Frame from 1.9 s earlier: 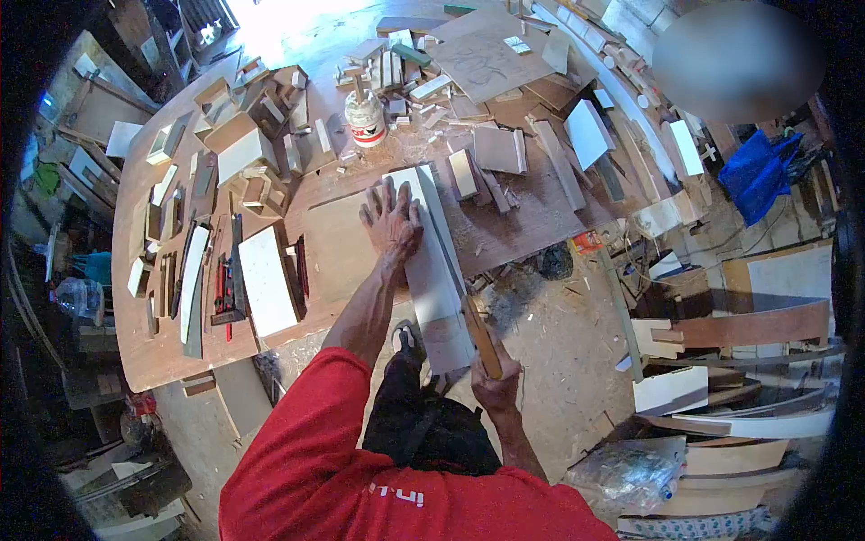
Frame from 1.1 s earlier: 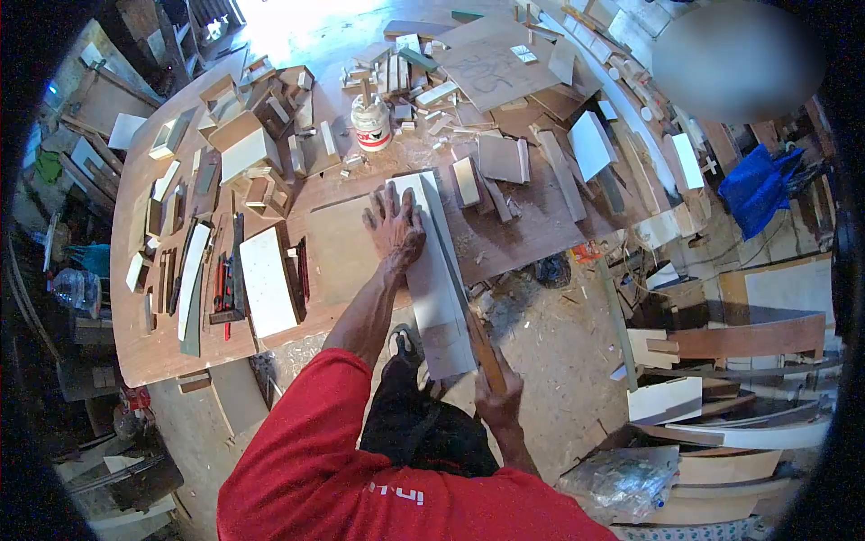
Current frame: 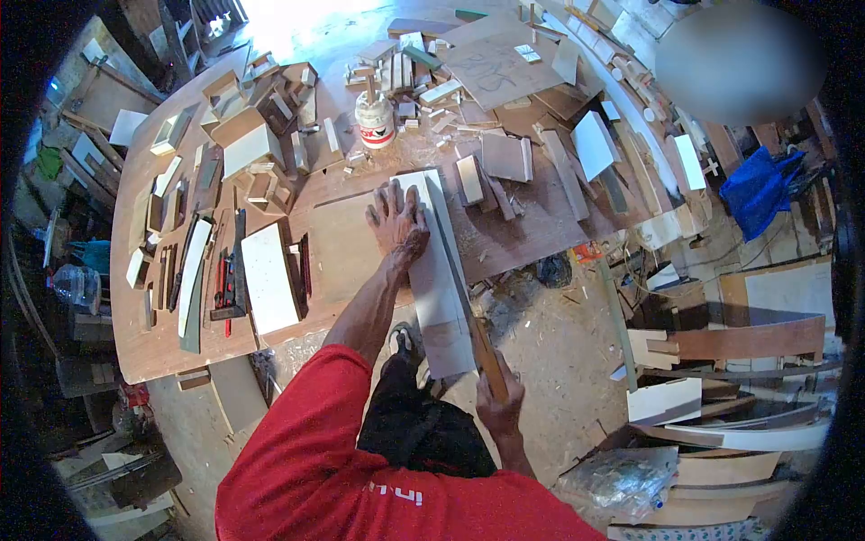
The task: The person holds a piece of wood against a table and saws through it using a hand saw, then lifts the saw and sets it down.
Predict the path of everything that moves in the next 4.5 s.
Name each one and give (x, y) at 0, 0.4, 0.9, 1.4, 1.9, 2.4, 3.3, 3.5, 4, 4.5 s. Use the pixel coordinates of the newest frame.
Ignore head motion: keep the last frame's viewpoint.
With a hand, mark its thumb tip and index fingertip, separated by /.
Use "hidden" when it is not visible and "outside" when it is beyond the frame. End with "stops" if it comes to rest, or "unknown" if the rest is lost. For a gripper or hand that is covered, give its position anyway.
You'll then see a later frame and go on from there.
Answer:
hand saw with wooden handle: (476, 325) (480, 334) (469, 302) (480, 332) (472, 306) (472, 322) (472, 310) (467, 294) stops
right hand: (483, 375)/(493, 347) (486, 387)/(501, 357) (479, 364)/(488, 337) (485, 381)/(495, 356) (481, 360)/(492, 334) (480, 374)/(489, 348) (479, 365)/(490, 336) (472, 353)/(484, 321) (473, 353)/(484, 322) (465, 350)/(479, 319)

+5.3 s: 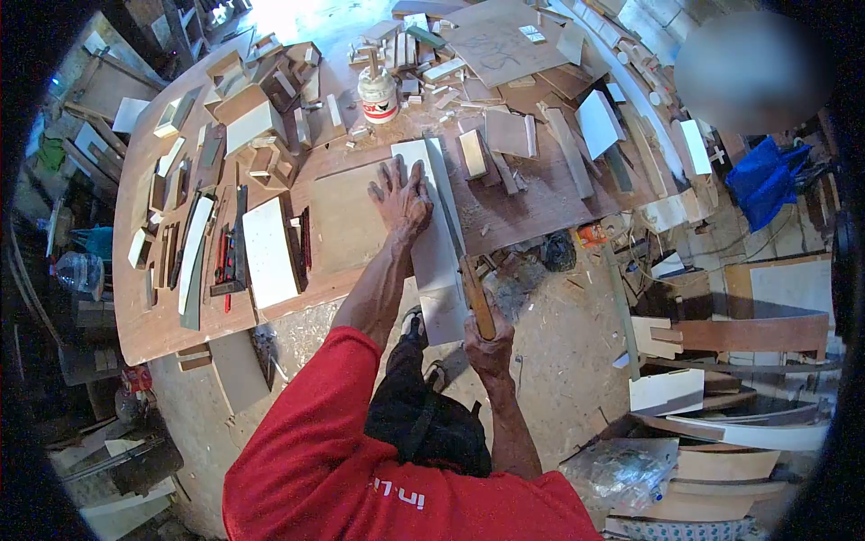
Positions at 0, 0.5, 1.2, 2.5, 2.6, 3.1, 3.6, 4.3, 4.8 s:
hand saw with wooden handle: (465, 264) (479, 297) (473, 261) (486, 284) (473, 257) (482, 285) (477, 265) (476, 261) (468, 257)
right hand: (471, 321)/(487, 285) (483, 356)/(495, 329) (476, 320)/(491, 285) (496, 342)/(504, 314) (489, 320)/(494, 295) (489, 339)/(496, 317) (486, 324)/(492, 309) (492, 321)/(500, 295) (477, 314)/(488, 284)

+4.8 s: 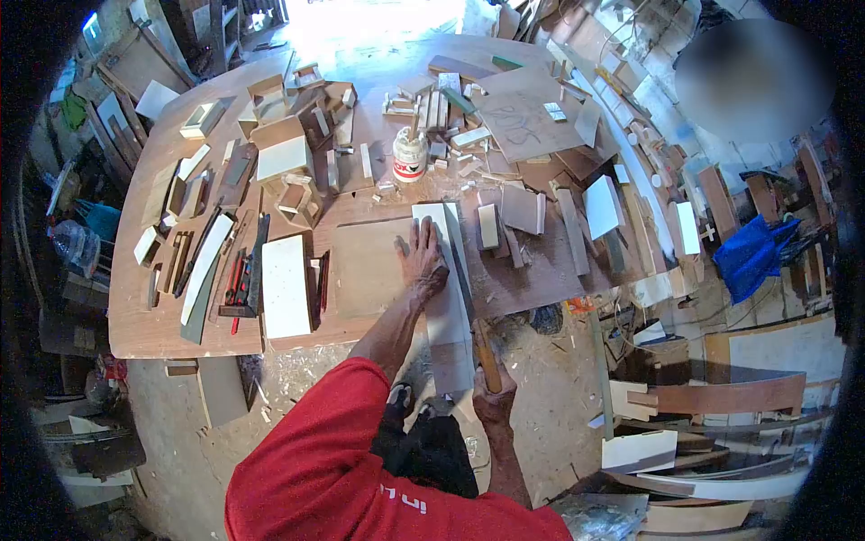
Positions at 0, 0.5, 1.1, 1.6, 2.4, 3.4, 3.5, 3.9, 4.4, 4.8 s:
hand saw with wooden handle: (477, 325) (483, 321) (491, 359) (491, 352) (486, 346) (484, 347) (487, 354) (489, 356) (493, 308) (486, 345)
right hand: (479, 374)/(492, 349) (485, 373)/(495, 346) (495, 406)/(503, 385) (493, 400)/(502, 378) (491, 395)/(497, 372) (487, 400)/(492, 378) (490, 404)/(496, 381) (493, 407)/(500, 384) (501, 357)/(507, 335) (491, 396)/(498, 374)

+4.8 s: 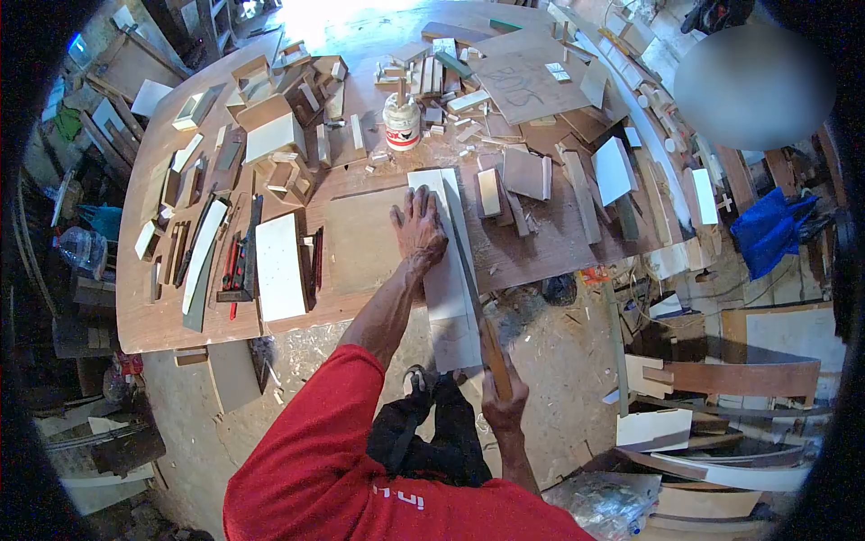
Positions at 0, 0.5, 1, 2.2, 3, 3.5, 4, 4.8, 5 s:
hand saw with wooden handle: (485, 322) (490, 325) (480, 300) (494, 347) (485, 311) (488, 330) (483, 306) (496, 341) (484, 306)
right hand: (491, 378)/(500, 353) (494, 378)/(504, 353) (487, 360)/(494, 336) (497, 388)/(508, 362) (493, 366)/(500, 341) (493, 380)/(503, 354) (485, 362)/(496, 337) (499, 392)/(509, 366) (493, 361)/(498, 339)

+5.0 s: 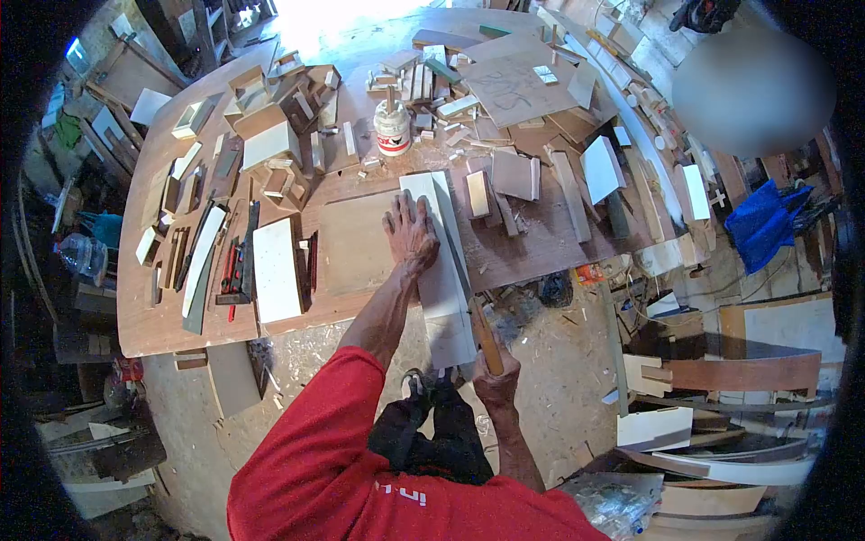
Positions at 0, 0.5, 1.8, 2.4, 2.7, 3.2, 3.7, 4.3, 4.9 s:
hand saw with wooden handle: (473, 303) (481, 332) (474, 316) (484, 320) (486, 329) (477, 295) (484, 323) (476, 298) (480, 314)
right hand: (483, 357)/(487, 336) (488, 385)/(492, 362) (479, 366)/(489, 342) (491, 370)/(501, 343) (492, 383)/(502, 355) (486, 353)/(493, 331) (489, 372)/(497, 349) (482, 356)/(487, 332) (487, 364)/(494, 340)

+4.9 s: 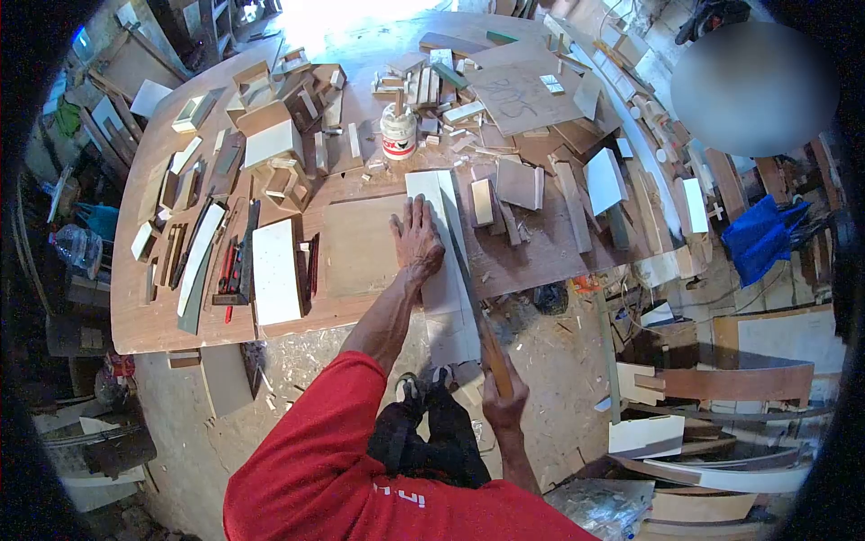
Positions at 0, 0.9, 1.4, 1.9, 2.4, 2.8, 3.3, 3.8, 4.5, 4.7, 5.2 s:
hand saw with wooden handle: (484, 323) (483, 330) (489, 333) (481, 325) (489, 338) (483, 314) (485, 332) (480, 323) (478, 309) (488, 351) (478, 320)
right hand: (490, 373)/(498, 349) (490, 384)/(495, 361) (496, 382)/(508, 360) (488, 380)/(496, 356) (498, 389)/(507, 365) (491, 368)/(500, 343) (492, 391)/(500, 368) (491, 381)/(501, 358) (487, 368)/(496, 344) (491, 395)/(504, 370) (486, 377)/(491, 353)

